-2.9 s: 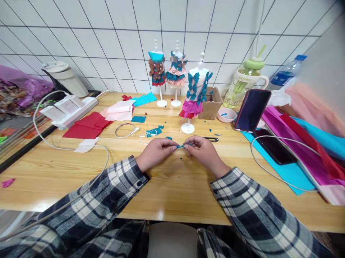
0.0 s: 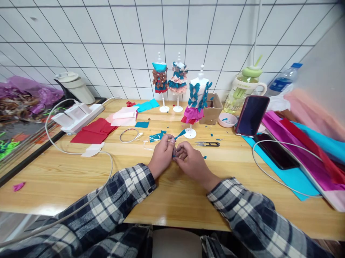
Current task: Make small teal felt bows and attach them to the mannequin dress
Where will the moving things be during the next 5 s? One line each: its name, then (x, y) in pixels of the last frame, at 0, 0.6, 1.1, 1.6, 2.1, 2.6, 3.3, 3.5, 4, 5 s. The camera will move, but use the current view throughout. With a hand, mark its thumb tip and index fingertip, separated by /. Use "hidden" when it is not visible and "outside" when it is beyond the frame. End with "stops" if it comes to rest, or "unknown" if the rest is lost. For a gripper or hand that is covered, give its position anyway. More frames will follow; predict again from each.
small teal felt bow: (176, 138) (167, 133) (166, 132) (172, 138) (173, 138) (170, 136) (167, 137) (170, 142) (168, 145) (181, 141)
left hand: (175, 139)/(175, 142) (167, 134)/(167, 138) (167, 133)/(166, 137) (173, 139)/(172, 142) (174, 140)/(172, 143) (171, 138)/(170, 141) (166, 141)/(164, 140) (166, 145)/(163, 145) (164, 147)/(160, 147) (176, 145)/(177, 146)
right hand: (176, 158)/(177, 151) (173, 156)/(174, 151) (179, 152)/(174, 142) (176, 158)/(164, 156) (173, 160)/(166, 160) (176, 153)/(171, 151) (170, 154)/(167, 162) (167, 158)/(168, 165) (166, 162)/(169, 164) (182, 144)/(187, 141)

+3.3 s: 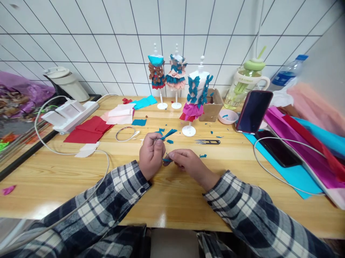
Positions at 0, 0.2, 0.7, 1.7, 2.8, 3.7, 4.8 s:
small teal felt bow: (165, 137) (168, 142) (165, 145) (179, 140) (178, 141) (179, 145) (178, 146)
left hand: (163, 141)/(161, 140) (163, 145)/(161, 145) (161, 147)/(157, 147) (174, 145)/(175, 145) (174, 146)/(174, 147) (178, 150)/(176, 146) (175, 147)/(174, 151)
right hand: (168, 155)/(164, 163) (165, 158)/(166, 166) (164, 163)/(167, 165) (180, 143)/(186, 140) (179, 145)/(179, 146) (179, 145)/(179, 149) (177, 147)/(177, 148)

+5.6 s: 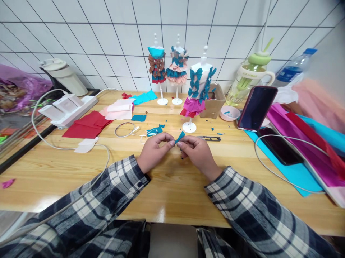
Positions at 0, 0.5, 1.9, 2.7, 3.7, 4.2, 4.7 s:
black thread snips: (210, 138) (210, 138) (210, 138) (210, 138) (210, 138) (210, 138) (203, 128)
right hand: (177, 143)/(178, 144) (176, 146)/(173, 144) (177, 144)/(178, 145) (188, 144)/(183, 126) (180, 146)/(179, 144) (201, 140)/(189, 127) (201, 134)/(201, 131)

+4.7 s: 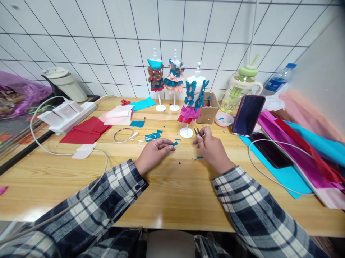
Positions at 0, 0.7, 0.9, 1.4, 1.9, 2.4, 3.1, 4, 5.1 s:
small teal felt bow: (174, 145) (174, 144) (174, 145) (175, 146) (175, 147) (175, 147) (175, 150) stops
black thread snips: (199, 133) (178, 147) (177, 148) (177, 149) (177, 149) (188, 143) (197, 142) (194, 143) (194, 144)
left hand: (176, 147)/(173, 145) (175, 145)/(173, 145) (175, 147)/(173, 146) (176, 148)/(174, 147) (177, 148)/(175, 149) (171, 141)/(169, 140) (172, 146)/(175, 145) (177, 155)/(176, 152) (175, 151)/(175, 152)
right hand: (198, 139)/(198, 137) (180, 150)/(181, 156) (179, 151)/(181, 156) (179, 152)/(181, 157) (179, 150)/(181, 156) (180, 144)/(184, 152) (180, 150)/(191, 147) (180, 154)/(189, 148) (181, 150)/(189, 150)

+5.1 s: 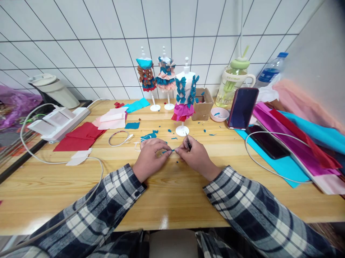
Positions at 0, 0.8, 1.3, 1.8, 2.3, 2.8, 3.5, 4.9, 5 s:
black thread snips: (188, 142) (175, 153) (175, 151) (177, 147) (184, 145) (183, 144) (180, 144) (200, 147) (200, 147)
left hand: (171, 151)/(171, 151) (170, 148)/(170, 149) (171, 149)/(170, 149) (171, 145)/(171, 145) (171, 148)/(171, 142) (175, 152)/(173, 151) (175, 151)/(173, 152) (172, 145)/(170, 148) (174, 148)/(172, 150)
right hand: (177, 149)/(185, 149) (175, 149)/(177, 159) (174, 149)/(177, 159) (177, 146)/(179, 155) (180, 148)/(178, 142) (177, 150)/(176, 150) (182, 142)/(182, 147) (173, 151)/(175, 152) (175, 151)/(175, 147)

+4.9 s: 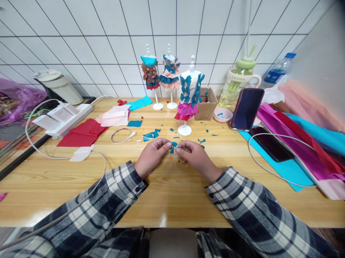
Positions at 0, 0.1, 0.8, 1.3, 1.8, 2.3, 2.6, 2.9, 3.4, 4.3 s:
black thread snips: (202, 147) (202, 147) hidden hidden hidden hidden hidden hidden (188, 143) (182, 149)
left hand: (174, 144)/(172, 147) (176, 147)/(174, 149) (177, 151)/(176, 152) (176, 149)/(173, 152) (175, 150)/(173, 150) (176, 153)/(175, 155) (177, 153)/(177, 153) (176, 152)/(173, 153) (173, 147)/(171, 143) (174, 150)/(173, 145)
right hand: (176, 150)/(177, 151) (177, 150)/(177, 146) (178, 147)/(180, 147) (177, 150)/(177, 151) (178, 153)/(178, 154) (178, 153)/(177, 150) (179, 151)/(179, 152) (181, 146)/(181, 148) (191, 145)/(192, 142) (185, 145)/(188, 152)

